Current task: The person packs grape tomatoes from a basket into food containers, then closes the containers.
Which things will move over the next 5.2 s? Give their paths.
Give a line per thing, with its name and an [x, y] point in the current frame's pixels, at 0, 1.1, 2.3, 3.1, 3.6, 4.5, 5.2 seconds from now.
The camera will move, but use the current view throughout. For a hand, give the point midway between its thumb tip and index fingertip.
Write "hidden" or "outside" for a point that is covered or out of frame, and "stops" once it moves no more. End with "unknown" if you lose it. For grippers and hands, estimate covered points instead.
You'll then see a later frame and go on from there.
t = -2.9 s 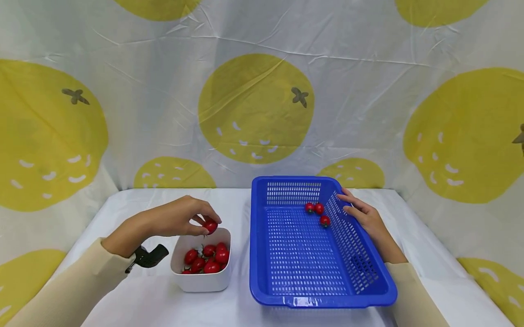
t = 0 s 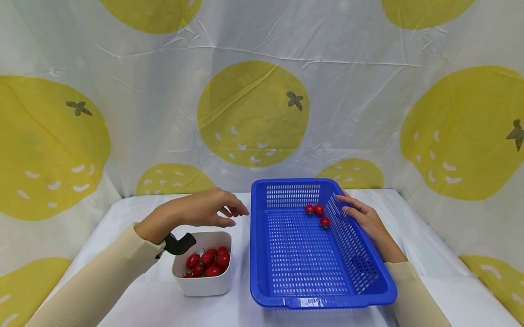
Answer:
red grape tomato: [325, 223] [325, 223] [325, 223] [326, 224] [327, 230] stops
left hand: [247, 221] [304, 197] [326, 212] [335, 226] [335, 235] stops

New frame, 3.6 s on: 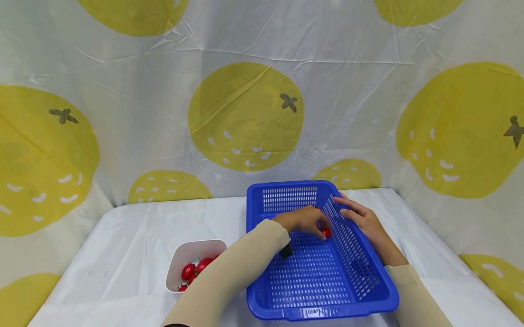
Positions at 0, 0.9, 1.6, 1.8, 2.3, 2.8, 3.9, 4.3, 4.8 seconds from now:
red grape tomato: [326, 233] [327, 237] [327, 233] [328, 230] [330, 221] [326, 218] [298, 223] [277, 221] [252, 221]
left hand: [334, 237] [335, 241] [336, 237] [336, 234] [338, 225] [335, 223] [306, 227] [286, 225] [259, 226]

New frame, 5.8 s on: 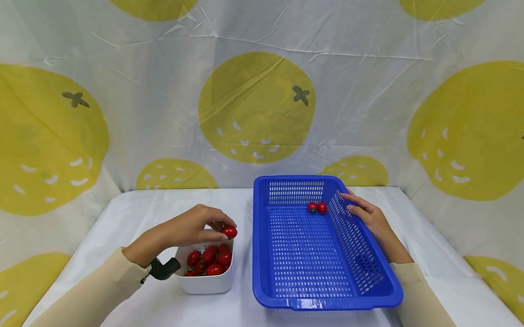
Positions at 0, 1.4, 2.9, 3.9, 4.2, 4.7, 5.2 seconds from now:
red grape tomato: [229, 232] [220, 244] stops
left hand: [236, 236] [226, 243] [243, 224] [280, 204] [285, 200] [301, 193] [316, 194]

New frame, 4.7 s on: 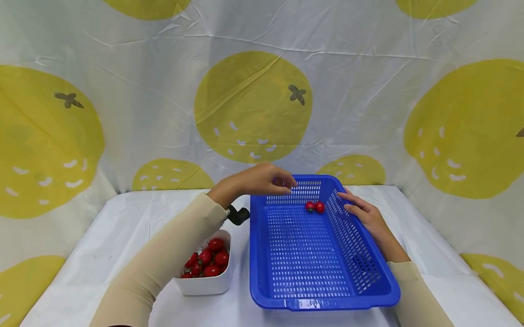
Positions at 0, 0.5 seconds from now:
left hand: [298, 192] [313, 193]

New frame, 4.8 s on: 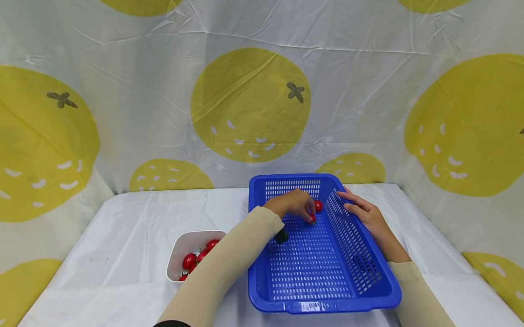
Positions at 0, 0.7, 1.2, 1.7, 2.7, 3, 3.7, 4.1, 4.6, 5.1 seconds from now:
red grape tomato: [311, 218] [310, 222] [311, 224] [310, 223] [311, 224] [313, 222] [323, 208] [323, 206] [309, 202] [295, 203]
left hand: [318, 220] [318, 224] [318, 227] [318, 227] [318, 227] [320, 225] [331, 212] [332, 210] [319, 207] [303, 207]

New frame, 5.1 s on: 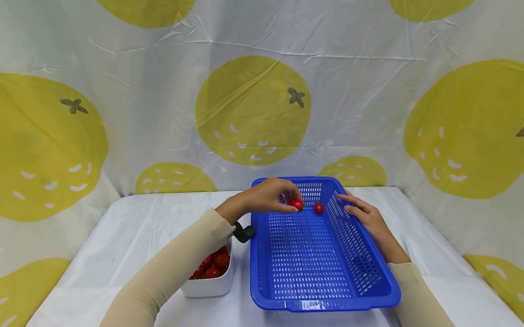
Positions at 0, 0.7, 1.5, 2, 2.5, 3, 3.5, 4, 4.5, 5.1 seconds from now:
red grape tomato: [296, 204] [275, 211] [251, 218] [235, 223] [216, 231] [207, 237] [208, 257] stops
left hand: [304, 208] [283, 215] [259, 223] [242, 228] [223, 235] [213, 242] [214, 240] [215, 239] [221, 228] [243, 208]

